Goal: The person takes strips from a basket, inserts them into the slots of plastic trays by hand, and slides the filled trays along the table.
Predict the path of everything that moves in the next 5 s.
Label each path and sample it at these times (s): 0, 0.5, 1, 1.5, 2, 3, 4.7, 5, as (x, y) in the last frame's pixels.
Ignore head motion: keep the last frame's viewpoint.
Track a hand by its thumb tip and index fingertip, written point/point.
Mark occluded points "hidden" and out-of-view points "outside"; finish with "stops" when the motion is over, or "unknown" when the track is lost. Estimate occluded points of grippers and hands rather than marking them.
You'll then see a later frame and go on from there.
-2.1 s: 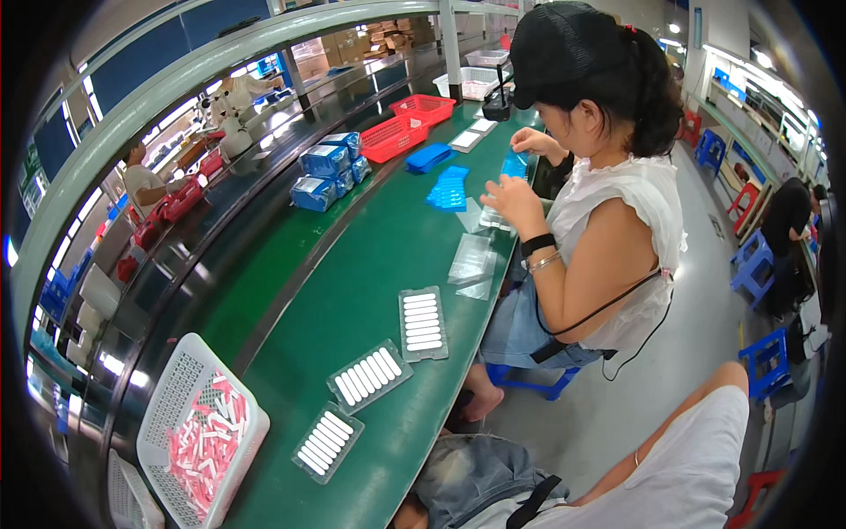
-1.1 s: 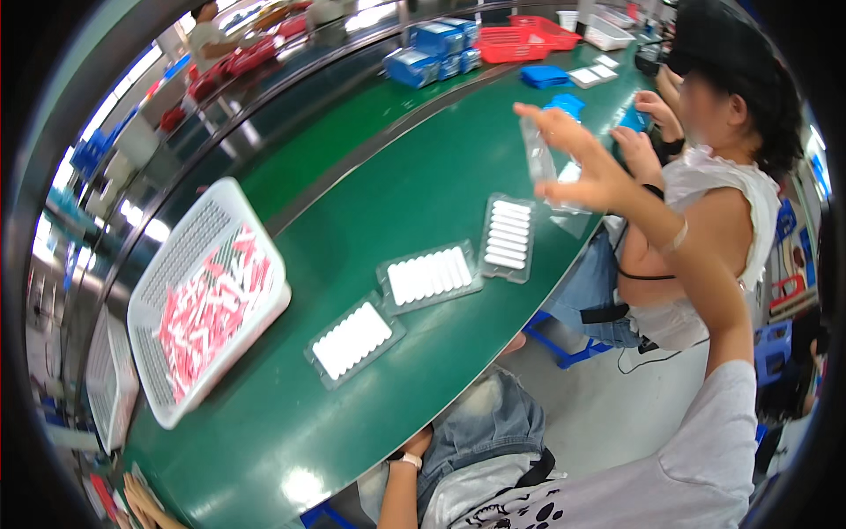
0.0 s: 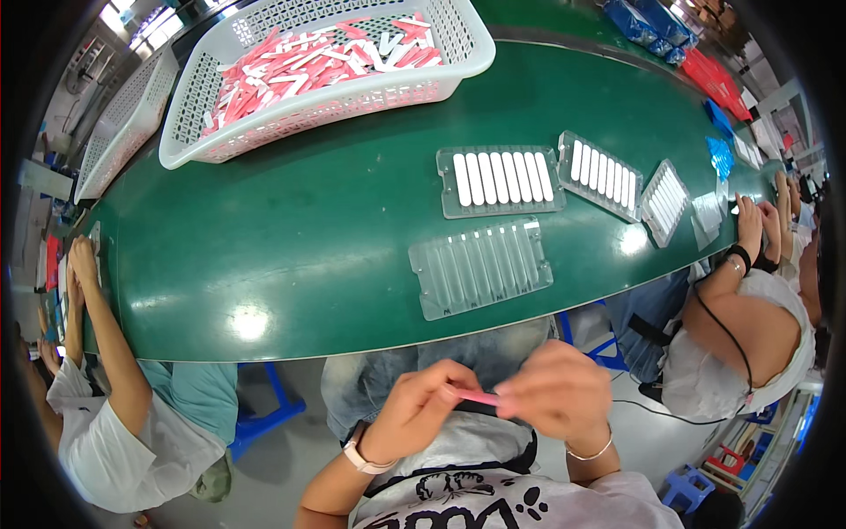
bunch of pink and white strips: (456, 393) (476, 366) (454, 378) (432, 352) (446, 371) (463, 352) (429, 356) (437, 355)
pink and white strip: (478, 397) (554, 320) (516, 267) (519, 278) stops
pink and white strip: hidden hidden hidden hidden (505, 358) (523, 290) (504, 284) (504, 284)
left hand: (467, 385)/(471, 388) (493, 356)/(484, 308) (483, 375)/(469, 326) (431, 329)/(459, 326) (477, 373)/(500, 344) (478, 359)/(471, 276) (461, 363)/(482, 355) (454, 359)/(462, 341)
right hand: (502, 402)/(500, 395) (550, 350)/(568, 347) (523, 287)/(540, 286) (508, 333)/(524, 293) (514, 379)/(511, 363) (546, 312)/(542, 301) (509, 278)/(512, 273) (508, 282)/(514, 279)

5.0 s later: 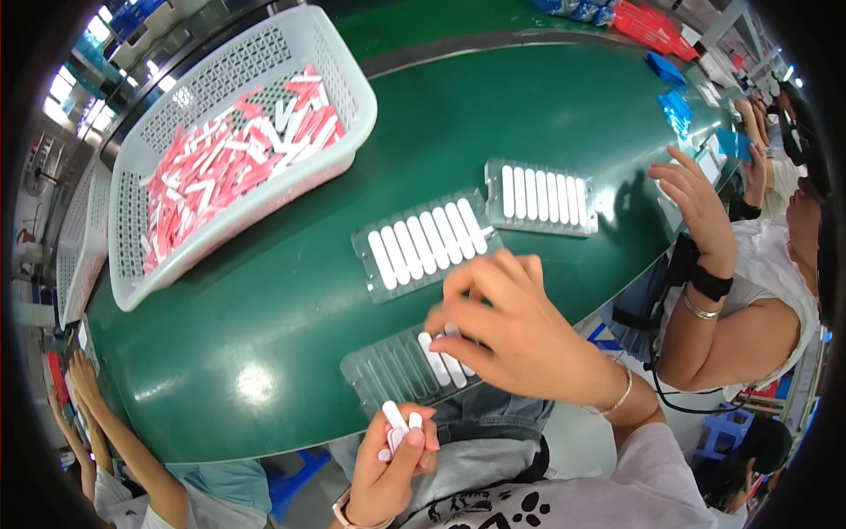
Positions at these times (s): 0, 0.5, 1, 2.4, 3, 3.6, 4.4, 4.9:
bunch of pink and white strips: (398, 428) (402, 421) (377, 414) (389, 426) (389, 451) (409, 464) (442, 435) (425, 427)
pink and white strip: hidden hidden (447, 418) (423, 357) (412, 364) stops
left hand: (415, 431)/(421, 410) (426, 424)/(426, 410) (392, 406)/(418, 395) (395, 426)/(422, 432) (411, 441)/(430, 432) (401, 459)/(397, 453) (436, 423)/(422, 437) (415, 416)/(404, 436)
right hand: (450, 348)/(455, 343) (464, 392)/(470, 365) (479, 433)/(466, 440) (451, 403)/(454, 362) (468, 445)/(451, 446) (622, 375)/(624, 367) (649, 337)/(667, 343) (595, 266)/(619, 303)

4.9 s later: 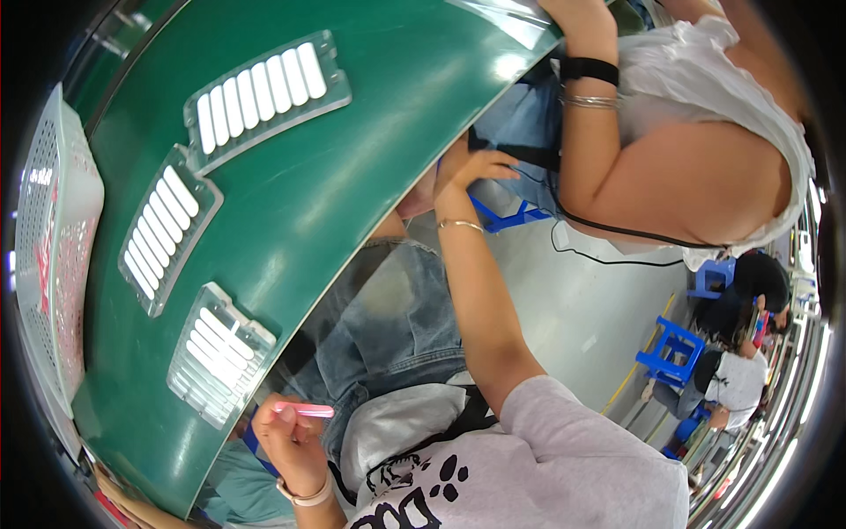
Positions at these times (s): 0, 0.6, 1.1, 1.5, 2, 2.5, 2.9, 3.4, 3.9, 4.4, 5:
bunch of pink and white strips: (299, 411) (322, 409) (309, 426) (287, 455) (266, 461) (263, 477) (257, 481) (268, 464) (264, 483) (264, 480) (264, 490)
pink and white strip: hidden (318, 409) (305, 424) (262, 448) (204, 371) (205, 383) stops
pink and white strip: hidden hidden hidden hidden hidden (213, 444) (209, 379) (204, 386) stops
pink and white strip: hidden hidden hidden hidden hidden hidden hidden (254, 459) (207, 405) (200, 395) (200, 395)
left hand: (277, 406)/(285, 427) (326, 403)/(343, 412) (308, 418)/(331, 422) (292, 439)/(296, 415) (232, 446)/(265, 405) (231, 463)/(257, 419) (229, 482)/(246, 423) (261, 468)/(291, 462) (217, 470)/(261, 428) (206, 470)/(249, 414) (206, 475)/(242, 417)
right hand: (465, 137)/(512, 167) (375, 224)/(377, 190) (363, 430)/(334, 408) (311, 439)/(280, 433) (270, 378)/(239, 364) (254, 425)/(223, 428) (271, 394)/(240, 376) (253, 453)/(238, 453) (200, 377)/(194, 371) (224, 373)/(183, 347) (289, 468)/(262, 472)

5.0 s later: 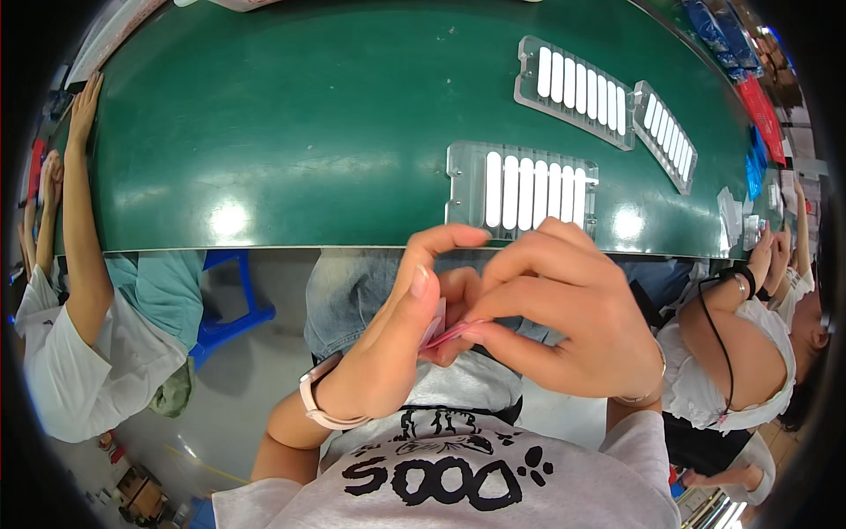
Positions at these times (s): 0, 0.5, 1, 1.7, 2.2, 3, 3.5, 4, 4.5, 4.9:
clear tray of white strips: (578, 90) (578, 90) (578, 90) (578, 90) (578, 90) (547, 106) (605, 115) (578, 143) (565, 123) (554, 107)
bunch of pink and white strips: (438, 331) (449, 322) (404, 293) (360, 351) (338, 366) (327, 132) (336, 126) (345, 121) (393, 136) (322, 163)
pink and white strip: (456, 331) (535, 322) (560, 174) (490, 210) (597, 14) stops
left hand: (420, 250)/(487, 249) (484, 310)/(497, 321) (436, 274)/(451, 285) (381, 336)/(396, 334) (341, 353)/(355, 355) (310, 117)/(316, 123) (331, 105)/(330, 122) (340, 103)/(343, 124) (370, 103)/(384, 124) (313, 145)/(330, 153)
right hand: (497, 333)/(492, 314) (560, 326)/(553, 331) (591, 259)/(602, 254) (493, 194)/(493, 126) (557, 242)/(581, 150) (514, 143)/(522, 57) (518, 146)/(545, 87) (540, 182)/(551, 114) (563, 149)/(574, 81) (521, 140)/(525, 55)

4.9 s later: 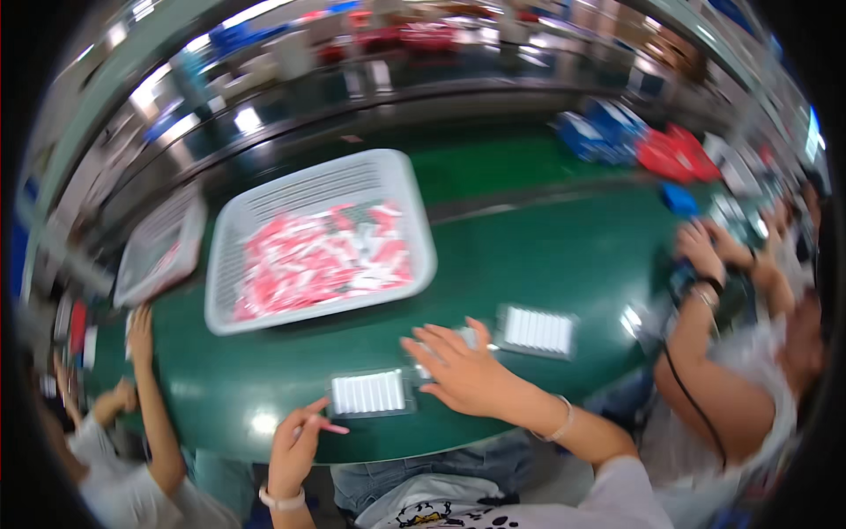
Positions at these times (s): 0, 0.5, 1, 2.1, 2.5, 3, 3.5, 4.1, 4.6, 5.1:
clear plastic slotted tray: (370, 393) (370, 393) (404, 384) (434, 354) stops
clear tray of white strips: (452, 354) (463, 366) (467, 344) (512, 320) stops
clear tray of white strips: (537, 331) (539, 345) (586, 325) stops
clear plastic slotted tray: hidden hidden hidden hidden (615, 259) (615, 259) (615, 259) (623, 255) (620, 228) (415, 428)
bunch of pink and white strips: (324, 426) (328, 414) (354, 417) (273, 423) (258, 401) hidden hidden (320, 215) (284, 247) (334, 406)
left hand: (317, 418)/(328, 419) (322, 403)/(333, 413) (348, 406)/(364, 413) (251, 397)/(253, 403) (241, 363)/(245, 368) (419, 277)/(389, 255) (403, 255)/(391, 250) (316, 195)/(329, 212) (272, 227)/(284, 231) (330, 395)/(353, 396)
right hand: (432, 389)/(413, 342) (544, 367)/(528, 317) (504, 360)/(483, 315) (506, 384)/(508, 365) (502, 387)/(502, 374) (519, 354)/(519, 337) (557, 283)/(560, 274) (630, 266)/(619, 220) (634, 267)/(642, 238) (442, 454)/(436, 405)

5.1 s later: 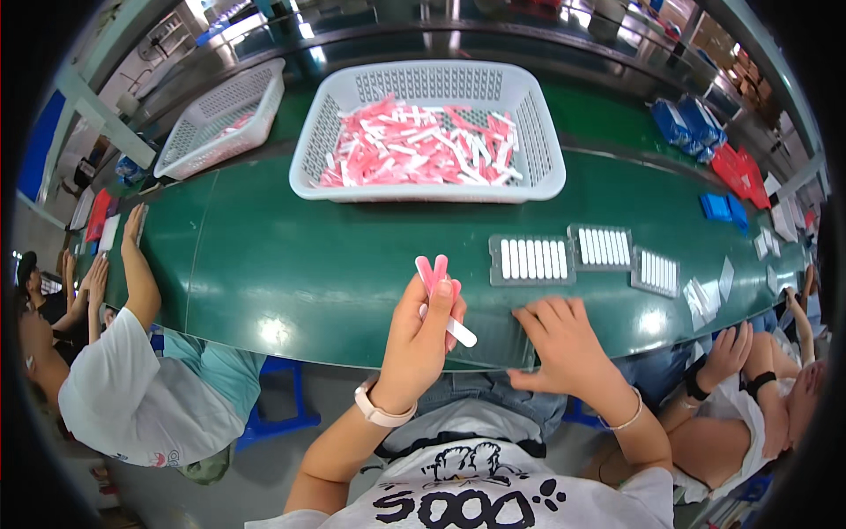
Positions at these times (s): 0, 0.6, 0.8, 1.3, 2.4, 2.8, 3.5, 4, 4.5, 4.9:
bunch of pink and white strips: (440, 294) (461, 320) (476, 330) (480, 324) (460, 328) (451, 336) (470, 349) (471, 358) (474, 377) (471, 357)
pink and white strip: (452, 328) (489, 328) (494, 329) (504, 328) (508, 336) (524, 336) (528, 345) stops
pink and white strip: hidden hidden hidden hidden hidden hidden hidden hidden (492, 375) (508, 343)
left hand: (444, 277)/(462, 286) (465, 303)/(481, 316) (479, 312)/(496, 328) (485, 328)/(486, 334) (467, 324)/(468, 343) (459, 335)/(457, 352) (478, 348)/(490, 364) (469, 349)/(493, 374) (477, 364)/(494, 401) (474, 357)/(476, 382)
right hand: (516, 372)/(525, 316) (505, 328)/(506, 323) (506, 312)/(504, 301) (519, 318)/(506, 304) (504, 385)/(509, 356) (533, 385)/(527, 359) (530, 333)/(530, 327) (524, 328)/(527, 310) (511, 363)/(508, 354) (512, 332)/(520, 319)

